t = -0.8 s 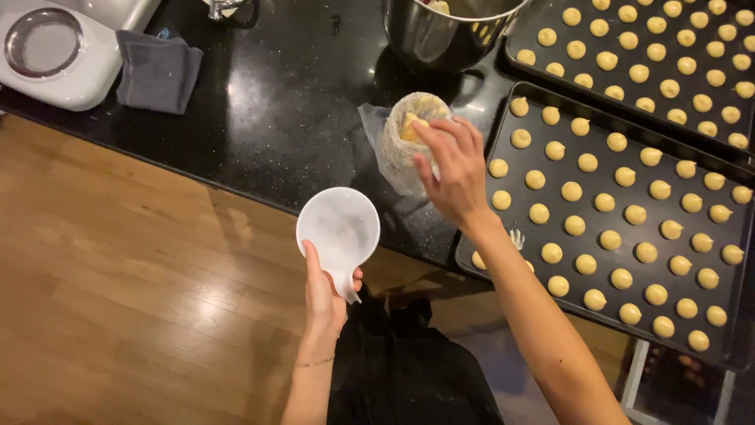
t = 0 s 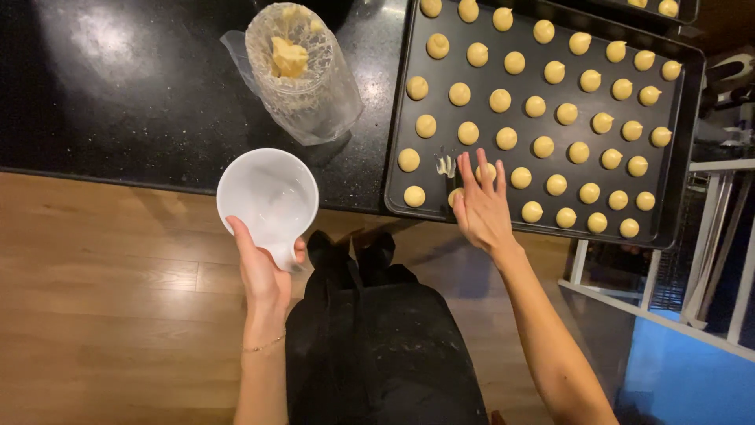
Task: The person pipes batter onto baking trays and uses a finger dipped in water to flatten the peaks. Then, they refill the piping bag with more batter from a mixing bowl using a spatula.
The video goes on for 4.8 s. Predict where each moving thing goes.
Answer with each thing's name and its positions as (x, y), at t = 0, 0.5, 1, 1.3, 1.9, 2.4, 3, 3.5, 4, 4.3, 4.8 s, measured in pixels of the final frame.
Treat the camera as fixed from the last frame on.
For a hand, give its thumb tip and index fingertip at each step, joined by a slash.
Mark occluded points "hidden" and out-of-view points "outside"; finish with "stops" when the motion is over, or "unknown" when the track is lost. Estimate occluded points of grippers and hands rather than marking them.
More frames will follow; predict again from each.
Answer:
white plastic cup with handle: (268, 198) (266, 202) (258, 204) (258, 207) (248, 208) (235, 213) (229, 215) (249, 208) (264, 202) (259, 197) (260, 205)
left hand: (225, 219)/(269, 203) (226, 222)/(266, 203) (216, 226)/(258, 204) (217, 229)/(257, 207) (207, 231)/(249, 207) (193, 240)/(243, 218) (186, 242)/(237, 217) (206, 231)/(248, 208) (224, 221)/(263, 201) (218, 218)/(259, 197) (224, 223)/(265, 206)
right hand: (458, 196)/(461, 166) (452, 202)/(454, 162) (486, 181)/(495, 141) (472, 179)/(488, 140) (481, 168)/(486, 126) (317, 129)/(284, 57) (318, 147)/(292, 89) (458, 187)/(468, 152) (448, 196)/(459, 171) (449, 193)/(446, 168) (451, 180)/(445, 153)

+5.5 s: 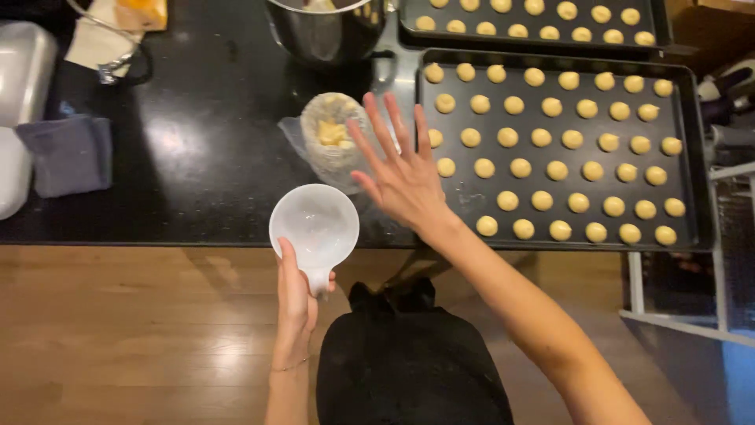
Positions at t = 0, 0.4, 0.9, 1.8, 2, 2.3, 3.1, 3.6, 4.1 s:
white plastic cup with handle: (314, 229) (287, 233) (273, 215) (353, 272) (294, 269) (270, 202) (513, 196) (529, 224) (447, 232)
left hand: (279, 240)/(302, 231) (252, 245)/(286, 237) (244, 226)/(271, 218) (337, 283)/(339, 266) (296, 288)/(291, 275) (254, 227)/(244, 218) (494, 206)/(493, 195) (511, 234)/(526, 238) (438, 242)/(444, 235)
right hand: (357, 178)/(356, 122) (356, 177)/(357, 125) (473, 211)/(483, 179) (571, 78)/(567, 56) (474, 71)/(456, 47) (299, 220)/(281, 202) (521, 247)/(510, 197) (568, 257)/(561, 209) (609, 99)/(611, 77)

